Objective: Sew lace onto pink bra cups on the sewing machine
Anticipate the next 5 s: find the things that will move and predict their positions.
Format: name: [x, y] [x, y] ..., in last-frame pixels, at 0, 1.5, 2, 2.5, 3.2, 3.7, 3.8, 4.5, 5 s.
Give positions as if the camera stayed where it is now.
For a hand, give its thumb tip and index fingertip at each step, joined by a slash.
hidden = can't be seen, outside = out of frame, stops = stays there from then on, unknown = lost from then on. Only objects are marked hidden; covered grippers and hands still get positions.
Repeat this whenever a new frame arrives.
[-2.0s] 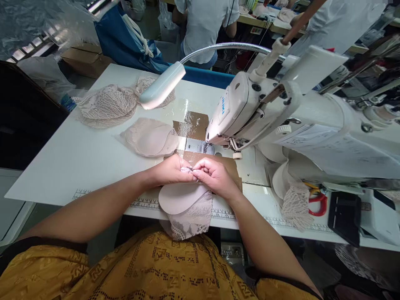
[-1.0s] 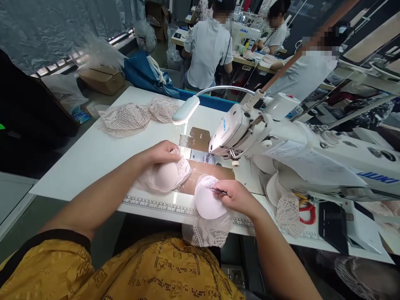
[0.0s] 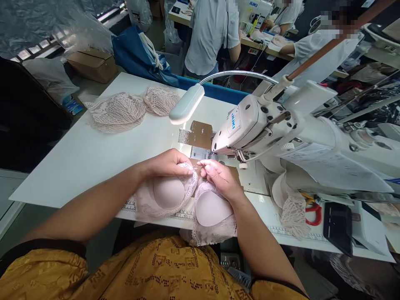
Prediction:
pink lace bra cup: [213, 213] [213, 213] [213, 213] [213, 213] [213, 213] [199, 206] [183, 203] [162, 101] [162, 101]
pink lace bra cup: [166, 193] [171, 190] [172, 189] [172, 190] [169, 189] [148, 205] [129, 193] [110, 109] [118, 114]
pink lace bra cup: [290, 206] [290, 206] [290, 206] [290, 206] [290, 206] [290, 206] [290, 206] [290, 206] [302, 189]
black thread snips: [202, 165] [202, 167] [206, 163] [195, 166] [246, 190] [227, 195] [202, 180] [176, 156] [290, 200]
left hand: [193, 174]/[190, 177] [188, 170]/[190, 166] [195, 171]/[193, 173] [197, 170]/[195, 171] [183, 140]/[186, 161] [161, 183]/[157, 180] [144, 169]/[141, 167] [135, 123]/[132, 111] [172, 165]/[178, 157]
right hand: [205, 166]/[197, 164] [191, 169]/[194, 172] [200, 165]/[197, 160] [196, 172]/[195, 167] [226, 192]/[228, 186] [214, 191]/[212, 195] [195, 180]/[193, 187] [181, 159]/[168, 155] [287, 199]/[285, 199]

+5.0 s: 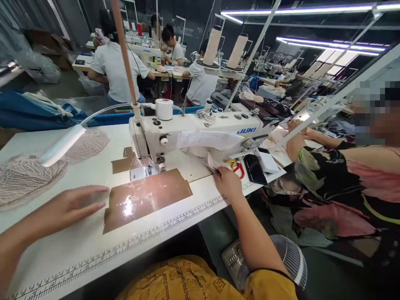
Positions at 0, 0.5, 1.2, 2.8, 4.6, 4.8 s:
pink lace bra cup: [199, 152] [199, 152] [199, 152] [199, 152] hidden [132, 287]
pink lace bra cup: [216, 162] [186, 244] [65, 262] hidden outside outside
black thread snips: [217, 172] [204, 239] [145, 228] [181, 182] [198, 184] [198, 184]
left hand: [103, 200]/[110, 189] [179, 229]/[186, 229] [80, 222]/[90, 206] unknown
right hand: [216, 173]/[216, 174] [201, 257]/[201, 252] [135, 235]/[133, 245] [174, 187]/[174, 183] unknown

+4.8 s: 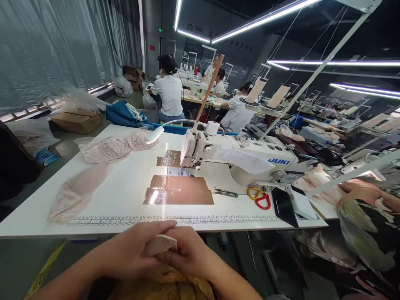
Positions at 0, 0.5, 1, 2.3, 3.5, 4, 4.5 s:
pink lace bra cup: [161, 245] [170, 230] [182, 232] [171, 229] [171, 208] [173, 209] [168, 217]
left hand: [157, 256]/[173, 224] [159, 223]/[164, 237] [174, 232]/[181, 223] [168, 206]/[167, 227] [174, 212]/[181, 200] [177, 216]/[182, 216] [157, 200]/[162, 200]
right hand: [161, 254]/[161, 256] [193, 215]/[198, 216] [179, 226]/[177, 230] [184, 210]/[180, 220] [180, 204]/[175, 210] [191, 194]/[186, 196] [186, 209]/[189, 213]

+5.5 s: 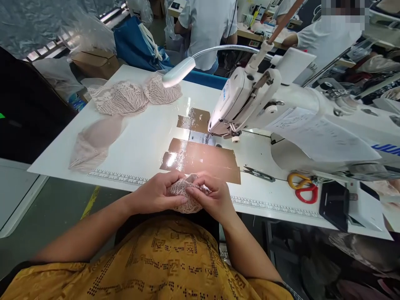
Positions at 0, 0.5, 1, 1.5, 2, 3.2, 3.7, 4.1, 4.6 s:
pink lace bra cup: [186, 194] [176, 191] [172, 191] [177, 190] [189, 196] [185, 140] [191, 146] [191, 139] [191, 134]
left hand: [185, 198]/[188, 188] [177, 189]/[181, 184] [175, 185]/[179, 182] [178, 177]/[180, 184] [173, 182]/[181, 181] [200, 145]/[195, 153] [206, 152]/[207, 154] [205, 145]/[208, 145] [204, 143]/[208, 141]
right hand: [188, 189]/[192, 193] [184, 183]/[187, 190] [180, 183]/[183, 188] [191, 178]/[190, 175] [194, 183]/[198, 188] [222, 154]/[215, 155] [213, 157]/[205, 155] [215, 154]/[205, 148] [214, 153]/[205, 148]

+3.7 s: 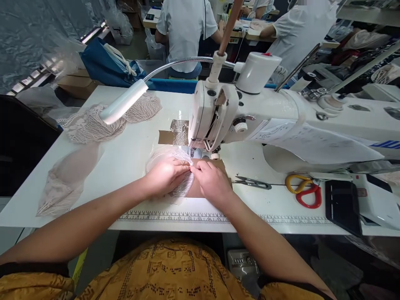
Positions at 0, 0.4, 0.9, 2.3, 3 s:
pink lace bra cup: [169, 169] [170, 160] [169, 154] [112, 186] [124, 172]
pink lace bra cup: [68, 178] [68, 178] [68, 178] [49, 213] [309, 252]
left hand: [188, 171]/[192, 171] [188, 161]/[193, 159] [187, 159]/[193, 155] [116, 225]/[123, 203] [137, 184]/[138, 169]
right hand: [199, 173]/[192, 170] [202, 168]/[191, 162] [201, 168]/[191, 163] [178, 194]/[179, 172] outside/[330, 240]

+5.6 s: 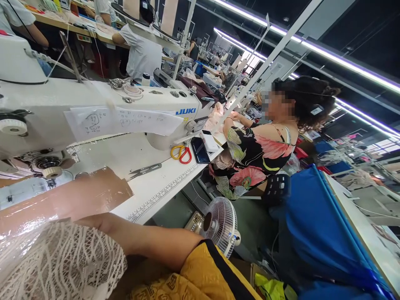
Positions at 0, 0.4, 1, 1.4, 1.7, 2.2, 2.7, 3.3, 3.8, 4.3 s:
pink lace bra cup: [62, 262] [61, 277] outside outside outside outside [35, 247] outside outside outside
right hand: [43, 253]/[50, 244] [38, 269]/[50, 249] [15, 297]/[22, 292] outside outside outside/[8, 279] [36, 245]/[46, 224] outside outside outside/[14, 287]

